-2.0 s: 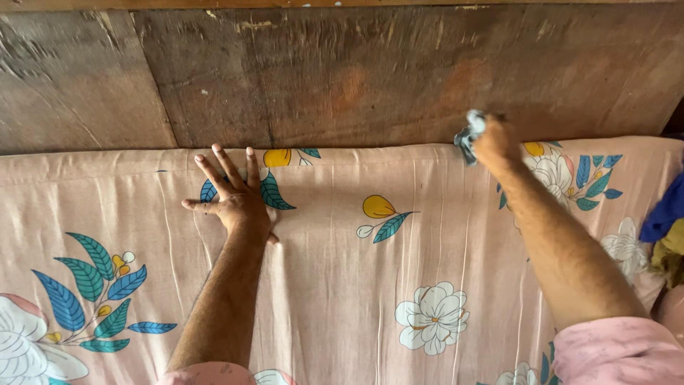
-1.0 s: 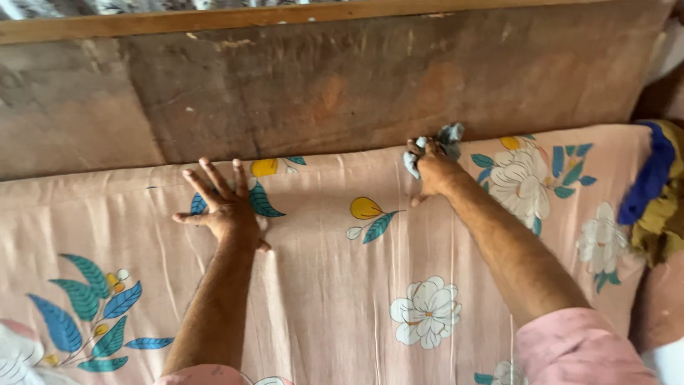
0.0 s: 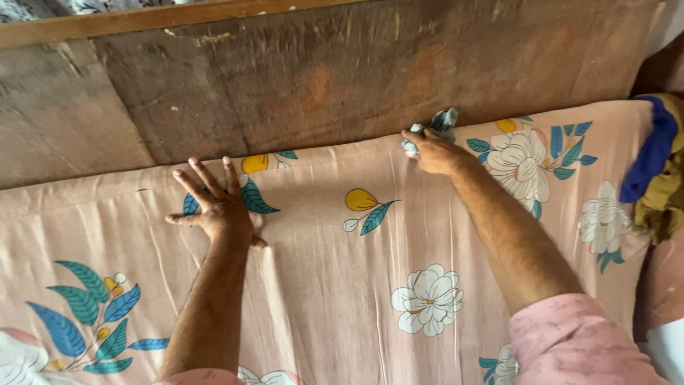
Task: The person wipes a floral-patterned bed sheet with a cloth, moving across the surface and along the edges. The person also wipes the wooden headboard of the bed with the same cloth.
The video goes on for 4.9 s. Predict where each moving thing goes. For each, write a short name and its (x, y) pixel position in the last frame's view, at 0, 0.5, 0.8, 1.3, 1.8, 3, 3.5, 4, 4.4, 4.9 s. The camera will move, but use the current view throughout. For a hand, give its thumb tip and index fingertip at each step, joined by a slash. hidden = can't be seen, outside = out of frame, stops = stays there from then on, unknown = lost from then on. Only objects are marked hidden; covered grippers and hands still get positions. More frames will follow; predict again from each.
crumpled gray-blue cloth: (433, 130) (429, 134) (428, 139) (374, 157) (410, 245) (348, 336) (376, 364) outside outside (589, 372)
left hand: (266, 247)/(227, 156) (261, 248)/(225, 159) (260, 251)/(225, 162) (264, 245)/(224, 156) (271, 237)/(239, 154) (344, 354)/(346, 325) (372, 377)/(372, 349) outside outside (565, 373)/(557, 360)
right hand: (413, 154)/(404, 132) (422, 162)/(400, 136) (423, 164)/(400, 139) (367, 190)/(338, 172) (419, 248)/(385, 226) outside/(390, 370) outside outside outside outside/(636, 374)

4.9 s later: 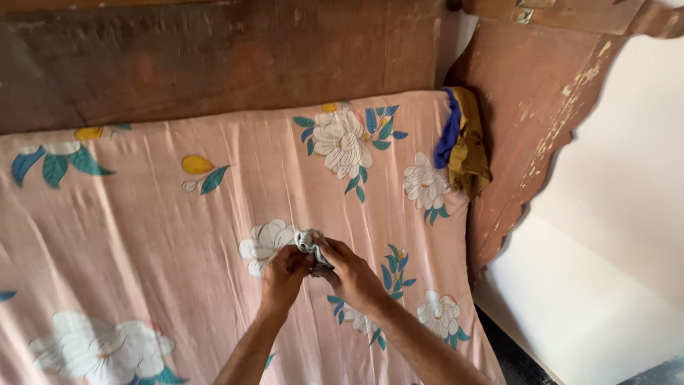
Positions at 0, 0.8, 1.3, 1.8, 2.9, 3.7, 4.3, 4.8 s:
crumpled gray-blue cloth: (311, 249) (372, 184) (376, 158) (364, 109) (397, 161) (360, 130) (389, 115) (427, 89)
left hand: (310, 259)/(308, 252) (324, 199)/(323, 179) (304, 161)/(292, 114) (290, 167)/(285, 121) (293, 159)/(291, 123) (294, 157)/(292, 122) (298, 162)/(290, 123) (295, 163)/(287, 125)
right hand: (316, 275)/(313, 234) (374, 194)/(376, 172) (380, 167)/(376, 148) (364, 121)/(366, 102) (401, 172)/(402, 163) (372, 144)/(364, 130) (385, 129)/(384, 117) (432, 91)/(440, 83)

